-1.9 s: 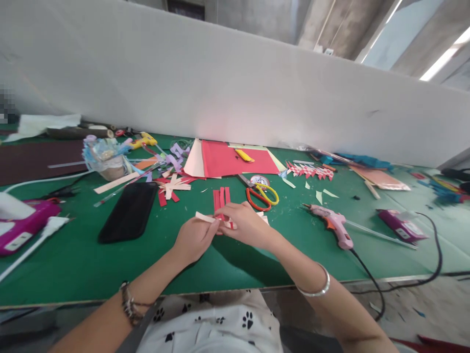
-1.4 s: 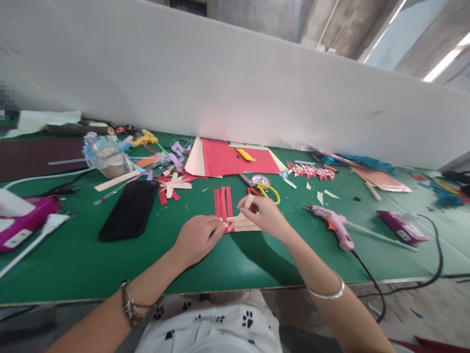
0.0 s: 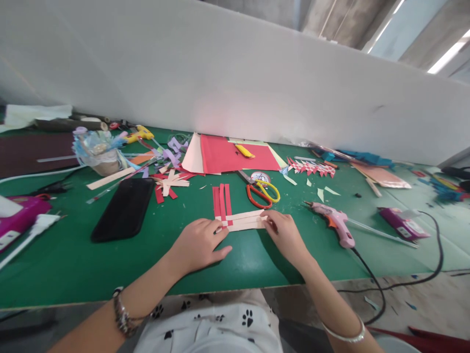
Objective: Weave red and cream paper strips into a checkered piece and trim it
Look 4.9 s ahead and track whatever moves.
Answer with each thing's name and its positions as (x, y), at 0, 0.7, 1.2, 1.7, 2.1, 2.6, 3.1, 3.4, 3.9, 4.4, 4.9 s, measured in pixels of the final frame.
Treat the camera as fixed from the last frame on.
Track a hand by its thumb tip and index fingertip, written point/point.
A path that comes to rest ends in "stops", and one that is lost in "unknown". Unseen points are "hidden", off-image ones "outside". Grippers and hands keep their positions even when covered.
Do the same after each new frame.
left hand: (229, 244)/(226, 234) (229, 247)/(229, 233) (230, 249)/(229, 232) (230, 250)/(229, 232) (230, 250)/(231, 231) (230, 249)/(229, 232) (230, 249)/(230, 231) (230, 250)/(230, 231) (227, 245)/(227, 230) (219, 230)/(222, 226) (219, 229)/(220, 229)
right hand: (266, 221)/(260, 220) (269, 222)/(263, 221) (269, 221)/(263, 220) (275, 218)/(269, 217) (243, 243)/(236, 232) (248, 242)/(245, 228) (247, 243)/(245, 229) (237, 245)/(237, 228) (255, 238)/(258, 227) (251, 239)/(250, 228) (228, 247)/(228, 228)

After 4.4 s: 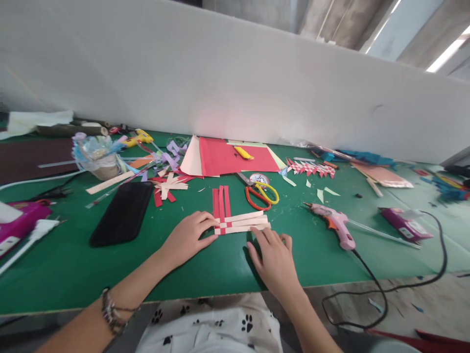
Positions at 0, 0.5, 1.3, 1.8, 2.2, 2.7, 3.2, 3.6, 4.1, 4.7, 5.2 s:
left hand: (217, 233)/(221, 228) (218, 232)/(218, 232) (215, 237)/(220, 231) (219, 244)/(225, 230) (223, 241)/(227, 225) (221, 243)/(222, 237) (221, 242)/(222, 239) (220, 242)/(230, 240) (222, 252)/(232, 242) (227, 251)/(230, 235) (225, 225)/(220, 235)
right hand: (250, 241)/(249, 230) (227, 250)/(227, 231) (229, 250)/(226, 232) (240, 233)/(240, 216) (233, 238)/(230, 223) (233, 238)/(229, 225) (254, 224)/(250, 220) (265, 216)/(258, 213) (263, 228)/(259, 229) (252, 221)/(259, 231) (230, 217)/(230, 228)

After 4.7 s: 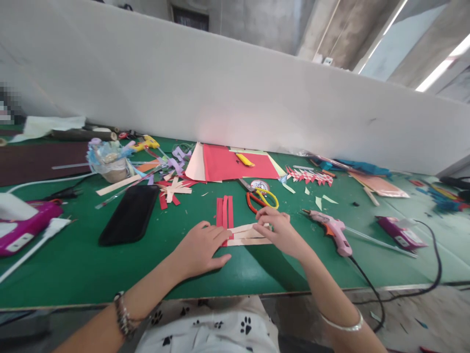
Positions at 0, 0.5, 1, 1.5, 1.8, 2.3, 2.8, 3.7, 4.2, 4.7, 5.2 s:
pink hot glue gun: (332, 226) (332, 226) (332, 226) (332, 226) (332, 226) (332, 226) (331, 224) (308, 217) (270, 223) stops
left hand: (229, 254)/(232, 238) (227, 228)/(222, 238) (228, 226)/(222, 239) (224, 225)/(222, 237) (221, 225)/(216, 241) (219, 225)/(216, 240) (218, 227)/(220, 238) (224, 232)/(225, 242) (223, 228)/(219, 243) stops
right hand: (253, 225)/(259, 235) (233, 221)/(233, 231) (244, 247)/(236, 244) (244, 253)/(236, 245) (246, 252)/(235, 245) (247, 253)/(235, 245) (326, 233)/(339, 231) (300, 235)/(310, 229) (272, 241)/(279, 228) (271, 241)/(277, 228) (277, 238)/(279, 226)

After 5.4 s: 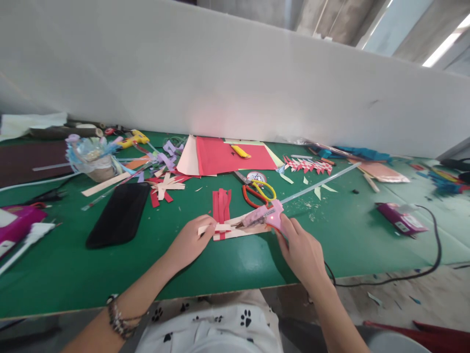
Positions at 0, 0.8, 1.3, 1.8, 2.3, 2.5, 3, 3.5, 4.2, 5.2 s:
pink hot glue gun: (269, 214) (294, 215) (304, 216) (324, 214) stops
left hand: (217, 222)/(215, 238) (216, 222)/(215, 236) (216, 222)/(214, 236) (215, 222)/(216, 236) (222, 232)/(220, 237) (223, 236)/(219, 239) (224, 245)/(228, 233) stops
right hand: (279, 229)/(279, 218) (304, 232)/(303, 221) (313, 234)/(314, 222) (320, 221)/(332, 222) (229, 230)/(227, 220) (241, 219)/(238, 220) (268, 222)/(262, 218) (272, 223)/(262, 221) (270, 222)/(262, 226) (278, 221)/(273, 221)

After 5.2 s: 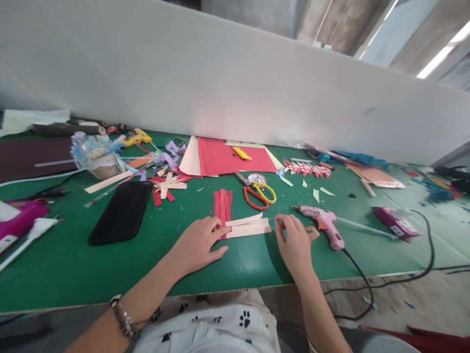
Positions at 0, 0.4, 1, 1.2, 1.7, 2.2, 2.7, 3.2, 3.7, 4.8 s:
left hand: (226, 245)/(229, 232) (227, 248)/(232, 234) (227, 249)/(232, 232) (226, 250)/(230, 232) (224, 254)/(231, 235) (228, 258)/(232, 234) (219, 266)/(228, 242) (212, 268)/(225, 241) (210, 266)/(225, 241) (211, 264)/(225, 241)
right hand: (278, 222)/(273, 222) (269, 228)/(272, 233) (272, 231)/(269, 238) (274, 235)/(271, 243) (272, 233)/(271, 243) (247, 243)/(243, 231) (269, 229)/(261, 228) (268, 225)/(262, 226) (269, 226)/(266, 223) (245, 241)/(249, 230)

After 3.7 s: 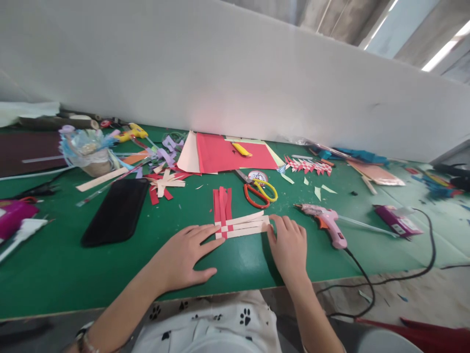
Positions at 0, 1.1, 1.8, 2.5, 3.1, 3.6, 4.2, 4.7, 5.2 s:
left hand: (210, 266)/(225, 240) (210, 265)/(225, 241) (209, 264)/(225, 241) (209, 263)/(226, 241) (208, 262)/(225, 241) (208, 260)/(224, 242) (229, 237)/(231, 213) (225, 211)/(224, 220) (211, 213)/(210, 222)
right hand: (270, 225)/(267, 222) (246, 241)/(250, 229) (246, 240)/(246, 228) (267, 228)/(267, 224) (281, 222)/(277, 218) (248, 215)/(247, 218) (232, 210)/(235, 219) (286, 210)/(292, 215) (305, 226)/(306, 237)

